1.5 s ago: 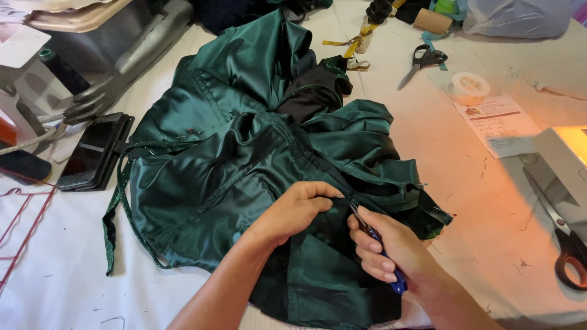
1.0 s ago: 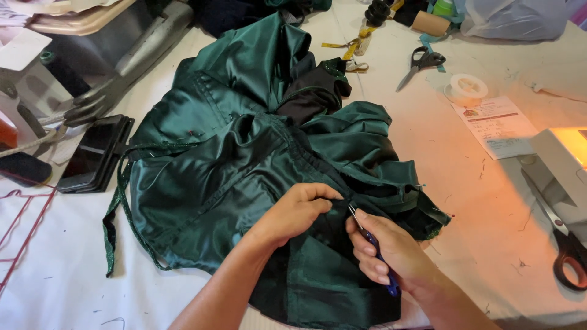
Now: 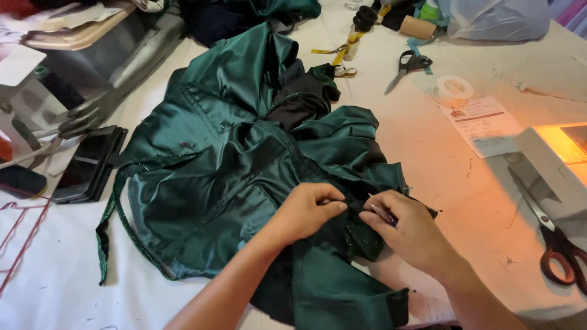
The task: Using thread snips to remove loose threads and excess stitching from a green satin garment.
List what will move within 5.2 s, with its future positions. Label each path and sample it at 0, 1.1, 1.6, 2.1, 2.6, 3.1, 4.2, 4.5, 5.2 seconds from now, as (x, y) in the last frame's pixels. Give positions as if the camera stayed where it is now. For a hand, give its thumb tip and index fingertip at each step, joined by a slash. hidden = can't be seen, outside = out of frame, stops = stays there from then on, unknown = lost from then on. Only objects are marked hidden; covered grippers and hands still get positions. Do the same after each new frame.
green satin garment: (264, 178) (263, 175) (262, 175) (261, 176) (263, 177) (264, 176) (274, 176) stops
blue thread snips: (385, 215) (372, 244) (372, 246) (377, 247) (371, 223) (399, 205) (377, 193) (376, 194) (410, 213)
left hand: (344, 206)/(345, 206) (339, 204)/(344, 207) (340, 205)/(344, 208) (338, 203)/(343, 207) (339, 205)/(342, 208) (320, 194)/(327, 197) (334, 206)/(328, 195) (345, 215)/(336, 213) (332, 202)/(321, 205)
right hand: (366, 213)/(375, 214) (356, 212)/(348, 235) (355, 211)/(352, 236) (360, 212)/(351, 236) (361, 215)/(363, 213) (379, 204)/(391, 212) (360, 191)/(377, 203) (358, 193)/(369, 199) (394, 187)/(372, 198)

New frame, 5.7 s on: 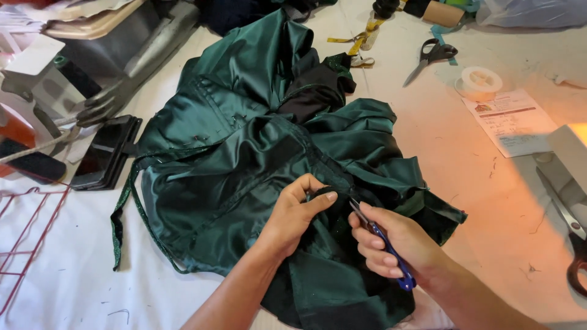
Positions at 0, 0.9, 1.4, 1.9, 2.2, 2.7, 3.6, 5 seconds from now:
blue thread snips: (382, 238) (380, 234) (379, 234) (380, 231) (378, 231) (385, 226) (376, 227) (377, 228)
right hand: (362, 202)/(353, 225) (359, 200)/(353, 220) (359, 200)/(354, 220) (359, 195)/(353, 216) (358, 195)/(353, 215) (367, 190)/(360, 210) (359, 192)/(353, 210) (359, 194)/(353, 212)

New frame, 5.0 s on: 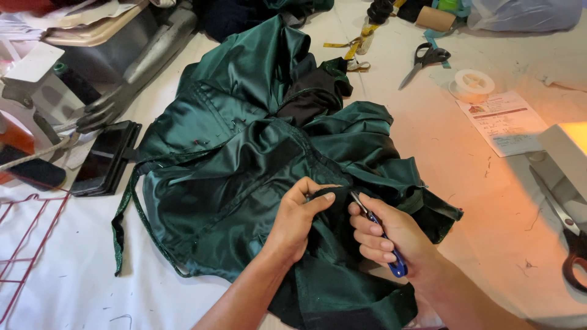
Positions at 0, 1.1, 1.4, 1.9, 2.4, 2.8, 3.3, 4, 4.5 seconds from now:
green satin garment: (277, 176) (275, 177) (275, 175) (274, 167) (271, 162) (270, 156) stops
blue thread snips: (378, 228) (387, 229) (418, 232) (402, 246) (367, 230) (363, 237) (360, 233) (358, 231) (363, 235)
left hand: (333, 195)/(319, 201) (353, 217)/(347, 214) (390, 281)/(380, 220) (340, 193)/(345, 169) (335, 205)/(339, 177) (335, 204)/(348, 191) (333, 200)/(342, 193) stops
right hand: (360, 195)/(355, 213) (379, 192)/(361, 214) (399, 234)/(392, 230) (396, 216)/(372, 230) (360, 206)/(353, 231) (352, 212)/(350, 238) (349, 209)/(348, 237) (352, 207)/(348, 233) (352, 209)/(355, 239)

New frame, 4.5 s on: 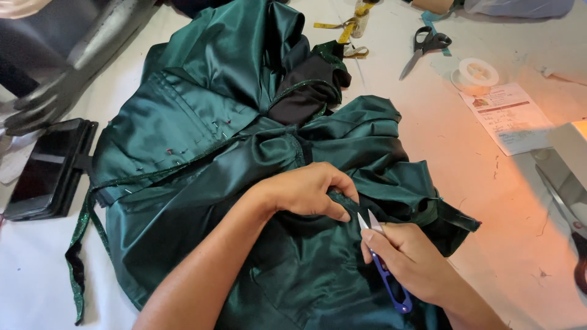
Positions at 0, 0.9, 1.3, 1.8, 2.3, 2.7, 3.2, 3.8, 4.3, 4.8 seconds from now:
blue thread snips: (381, 260) (378, 258) (380, 258) (385, 270) (370, 263) (372, 264) (370, 265) (360, 261) (350, 249) (361, 254)
left hand: (347, 219)/(354, 210) (346, 219)/(354, 211) (333, 213)/(354, 205) (333, 218)/(349, 204) (342, 214)/(350, 206) (327, 205)/(350, 200) (312, 194)/(349, 172) (319, 206)/(347, 174) (311, 135)/(321, 118) (271, 104)/(279, 100)
right hand: (365, 229)/(370, 265) (362, 229)/(366, 261) (365, 228)/(368, 261) (367, 237)/(372, 271) (352, 234)/(356, 265) (355, 235)/(360, 267) (354, 235)/(359, 267) (345, 234)/(347, 258) (335, 223)/(339, 246) (346, 226)/(350, 249)

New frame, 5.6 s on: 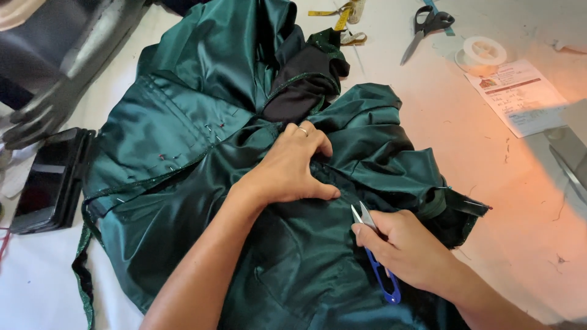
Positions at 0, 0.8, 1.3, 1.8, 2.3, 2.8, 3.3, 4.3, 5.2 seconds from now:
left hand: (336, 196)/(329, 159) (339, 211)/(345, 178) (342, 212)/(343, 195) (348, 194)/(323, 194) (349, 189)/(325, 195) (350, 189)/(325, 193) (350, 189)/(322, 190) (349, 189)/(320, 191) (342, 190)/(325, 198)
right hand: (355, 227)/(378, 248) (353, 231)/(375, 253) (355, 235)/(369, 260) (364, 217)/(367, 242) (358, 230)/(368, 254) (359, 221)/(368, 250) (359, 221)/(364, 249) (357, 220)/(360, 245) (354, 221)/(373, 240)

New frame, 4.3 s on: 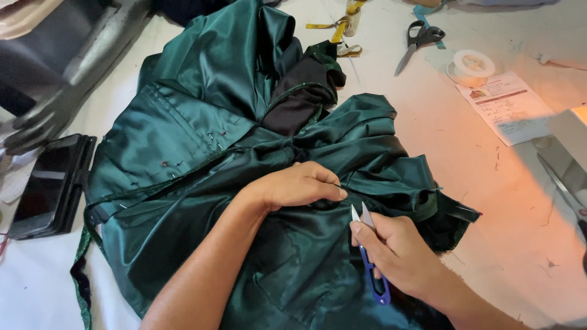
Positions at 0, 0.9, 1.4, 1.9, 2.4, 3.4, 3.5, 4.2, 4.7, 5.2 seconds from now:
blue thread snips: (371, 254) (366, 250) (368, 252) (367, 251) (367, 250) (375, 241) (378, 254) (374, 256) stops
right hand: (355, 224)/(357, 248) (352, 225)/(370, 244) (351, 227)/(371, 246) (350, 224)/(373, 246) (351, 222)/(370, 246) (368, 211)/(367, 234) (359, 220)/(366, 247) (355, 224)/(363, 254) stops

